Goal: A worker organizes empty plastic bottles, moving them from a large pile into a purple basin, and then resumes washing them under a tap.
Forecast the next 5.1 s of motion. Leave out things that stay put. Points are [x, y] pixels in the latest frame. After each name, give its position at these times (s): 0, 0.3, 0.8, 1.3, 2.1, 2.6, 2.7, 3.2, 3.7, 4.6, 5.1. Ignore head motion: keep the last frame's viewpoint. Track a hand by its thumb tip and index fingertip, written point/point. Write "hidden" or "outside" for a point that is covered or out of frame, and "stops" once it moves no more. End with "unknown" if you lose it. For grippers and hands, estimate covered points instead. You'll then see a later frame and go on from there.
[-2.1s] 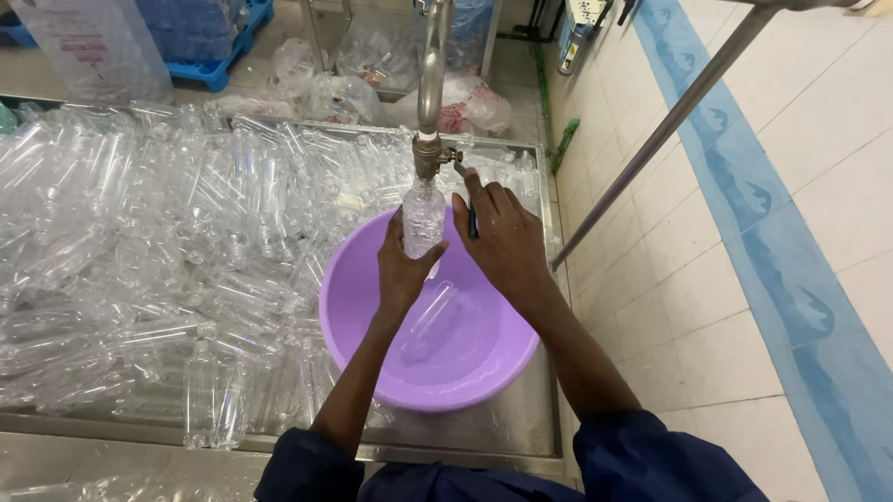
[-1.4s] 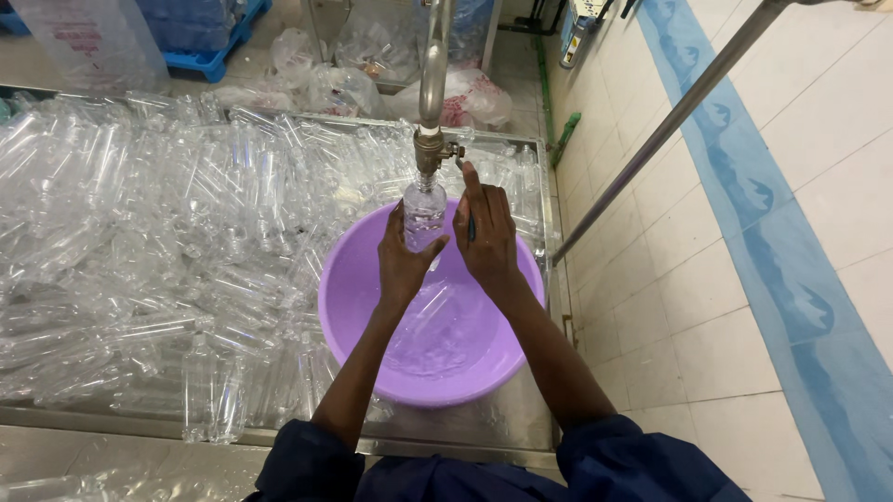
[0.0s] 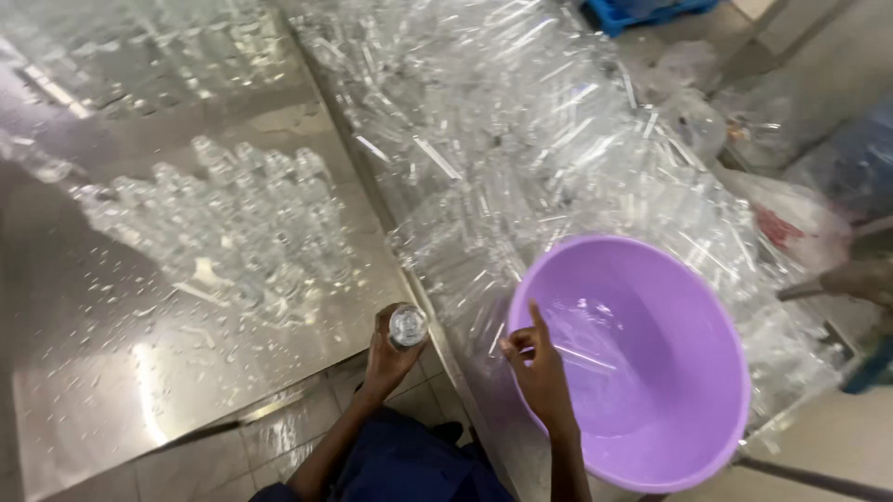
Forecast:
clear plastic bottle: [407, 328] [284, 359] [228, 333] [203, 323] [223, 335] [226, 326] [223, 321] [209, 291] [222, 308] hidden hidden
cluster of filled clear bottles: [237, 230] [237, 230] [237, 230] [229, 227] [259, 246] [252, 235] [248, 230] [236, 206] [232, 208] [228, 192] [204, 167]
clear plastic bottle: hidden hidden hidden hidden [338, 182] [350, 169] [348, 163] [350, 146] [353, 150] [369, 153] [367, 157]
clear plastic bottle: hidden hidden hidden hidden [72, 231] [58, 232] [52, 230] [52, 222] [52, 232] stops
pair of filled clear bottles: hidden hidden hidden hidden hidden hidden hidden hidden [247, 258] [263, 271] [263, 271]
left hand: [432, 346]/[405, 311] [317, 358]/[266, 345] [265, 327]/[203, 321] [253, 314]/[146, 318] [264, 328]/[159, 320] [277, 319]/[180, 310] [278, 317]/[181, 307] [266, 292]/[182, 268] [236, 327]/[114, 304] [250, 287]/[182, 267] [240, 254]/[132, 237]
right hand: [505, 351]/[534, 308] [346, 362]/[388, 289] [269, 324]/[339, 255] [259, 292]/[333, 239] [301, 317]/[362, 271] [302, 302]/[356, 263] [298, 298]/[358, 251] [285, 278]/[347, 226] [317, 271]/[359, 187] [313, 276]/[364, 201] [302, 263]/[361, 191]

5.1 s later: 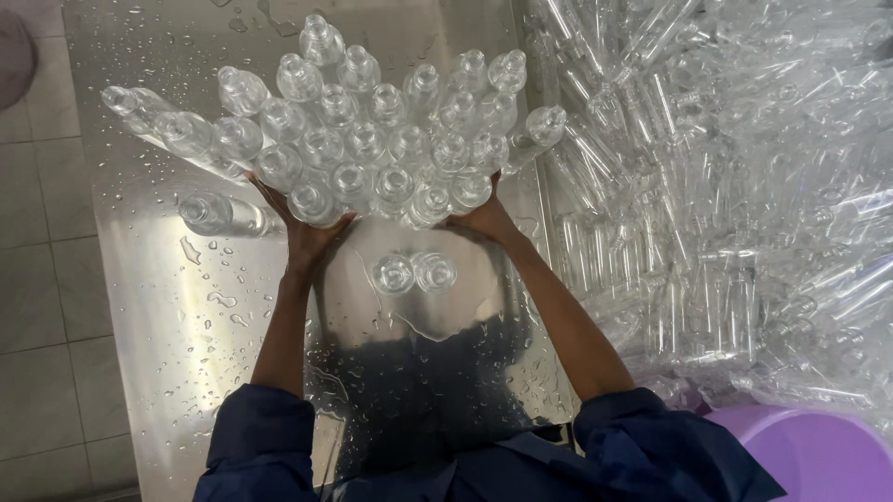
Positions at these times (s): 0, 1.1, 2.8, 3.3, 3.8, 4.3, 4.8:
cluster of filled clear bottles: [374, 132] [367, 65] stops
clear plastic bottle: [533, 137] [520, 136] [493, 91] hidden hidden hidden hidden
clear plastic bottle: [223, 215] [223, 215] [264, 133] hidden hidden hidden hidden
clear plastic bottle: hidden hidden hidden [602, 356] [602, 356] [602, 356] [631, 370]
left hand: [370, 220]/[257, 171] [429, 325]/[352, 277] [311, 138]/[239, 134] [233, 94]/[231, 61] [445, 165]/[452, 148] [517, 303]/[519, 289] [617, 336]/[625, 335]
right hand: [425, 240]/[506, 169] [494, 174]/[563, 130] [373, 335]/[361, 317] [223, 312]/[157, 309] [399, 437]/[389, 405] [624, 414]/[655, 390] [654, 394]/[686, 393]

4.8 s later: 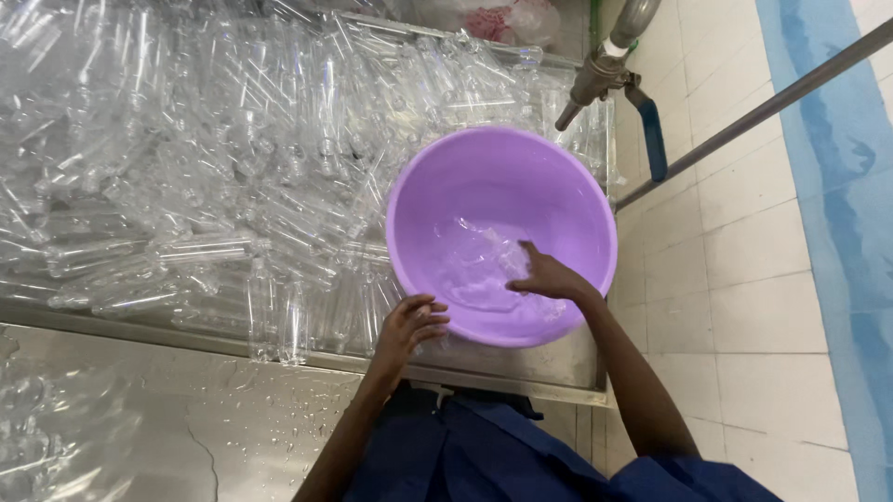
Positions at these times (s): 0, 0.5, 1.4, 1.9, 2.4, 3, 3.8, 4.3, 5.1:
purple plastic basin: [501, 236] [501, 236] [501, 236] [501, 236] [501, 236] [496, 236] [517, 257] [536, 267] [587, 288]
clear plastic bottle: [502, 262] [493, 320] [514, 297] [503, 320] [465, 336] [432, 312] [396, 290] [379, 299] [422, 311]
left hand: [431, 317]/[437, 302] [480, 216]/[499, 227] [477, 232]/[488, 233] [470, 243]/[479, 241] [495, 271]/[493, 278] [451, 258]/[464, 266] [408, 223]/[421, 223] [417, 237]/[431, 240] [475, 270]/[463, 249]
right hand: [502, 295]/[516, 256] [507, 288]/[491, 303] [540, 275]/[509, 287] [532, 292]/[501, 304] [509, 304]/[484, 317] [577, 294]/[594, 285] [606, 315]/[615, 303] [630, 322]/[640, 308] [687, 330]/[700, 315]

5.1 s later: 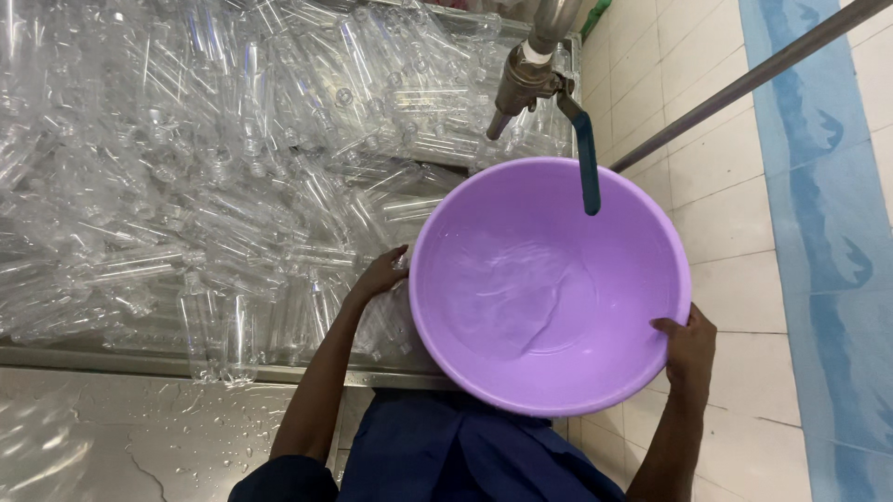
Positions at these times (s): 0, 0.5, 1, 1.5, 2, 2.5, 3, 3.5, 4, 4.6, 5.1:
purple plastic basin: [550, 286] [556, 285] [550, 281] [544, 275] [541, 270] [537, 268] [528, 262] [527, 257] [519, 256] [524, 244] [510, 249]
clear plastic bottle: [386, 310] [396, 308] [394, 312] [394, 317] [397, 315] [399, 310] [395, 316] [392, 312] [400, 317] [420, 307] [441, 314]
left hand: [429, 276]/[418, 251] [426, 273]/[429, 252] [422, 267]/[426, 258] [421, 273]/[423, 263] [422, 270]/[421, 260] [424, 270]/[420, 262] [432, 270]/[421, 272] [400, 271]/[424, 257] [415, 282]/[433, 261] [417, 275]/[444, 249] [442, 278]/[468, 256]
right hand: [648, 333]/[661, 315] [653, 315]/[668, 293] [648, 297]/[666, 267] [641, 279]/[663, 244] [630, 260]/[655, 230] [622, 251]/[650, 221] [612, 235]/[635, 206] [601, 221]/[623, 192] [582, 215]/[607, 180] [586, 211]/[596, 168] [538, 240]/[533, 178]

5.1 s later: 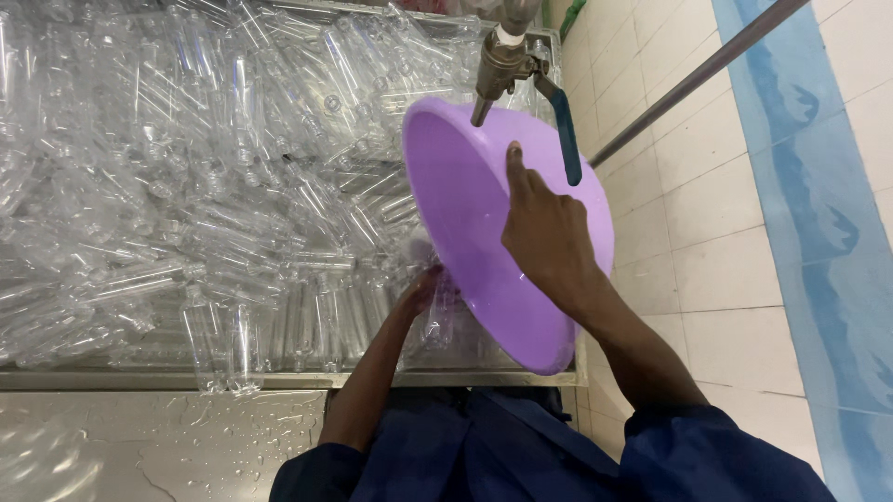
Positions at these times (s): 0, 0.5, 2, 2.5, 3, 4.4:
purple plastic basin: [502, 234] [506, 236] [497, 270] [493, 267] [490, 273] [486, 274]
clear plastic bottle: [441, 307] [430, 314] [486, 295] stops
left hand: [439, 271]/[464, 248] [428, 273]/[442, 259] [386, 323]/[368, 307] [406, 332]/[361, 300] [369, 374]/[337, 313] [289, 126]/[262, 133]
right hand: [529, 221]/[519, 161] [562, 235]/[561, 178] [586, 307]/[601, 297] [584, 308]/[600, 297] [584, 323]/[597, 315] [262, 96]/[315, 89]

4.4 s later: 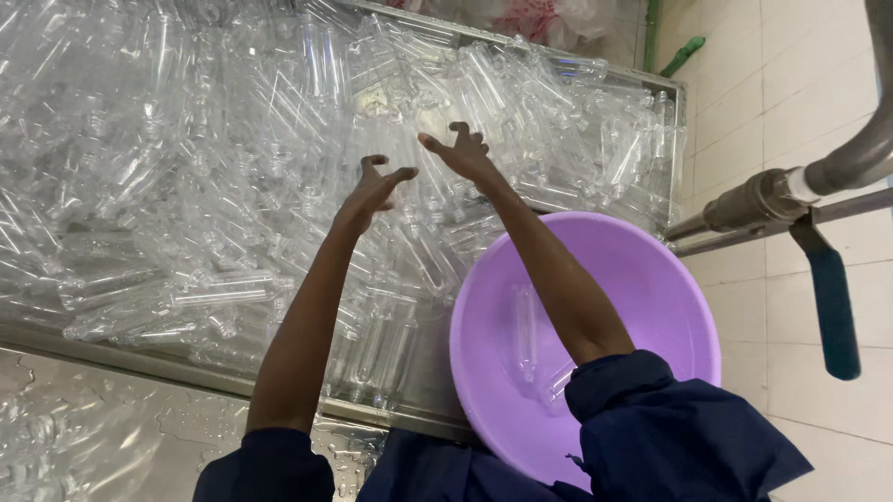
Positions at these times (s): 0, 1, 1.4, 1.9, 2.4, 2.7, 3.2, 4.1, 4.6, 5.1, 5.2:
bunch of empty clear bottles: [416, 174] [564, 371] hidden hidden hidden hidden hidden hidden hidden hidden hidden
bunch of empty clear bottles: hidden hidden [342, 186] [397, 219] [579, 346] hidden hidden hidden hidden hidden hidden
bunch of empty clear bottles: hidden hidden hidden [495, 89] [495, 89] [495, 89] [513, 114] [542, 228] [556, 345] stops
clear plastic bottle: hidden hidden hidden hidden hidden hidden hidden hidden hidden [451, 201] [433, 194]
left hand: [426, 171]/[388, 166] [335, 89]/[282, 54] [346, 156]/[317, 155] [406, 219]/[369, 206] [466, 151]/[416, 136] [494, 65]/[428, 74] [526, 91]/[470, 91] [564, 252]/[516, 203] [475, 289]/[442, 263] [478, 214]/[439, 201] [459, 191]/[437, 198]
right hand: [406, 138]/[449, 130] [481, 207]/[468, 194] [337, 150]/[370, 159] [416, 224]/[423, 196] [575, 135]/[576, 127] [505, 53]/[545, 43] [525, 100]/[536, 83] [586, 258]/[545, 184] [597, 251]/[597, 218] [501, 139]/[526, 136] [492, 136]/[492, 141]

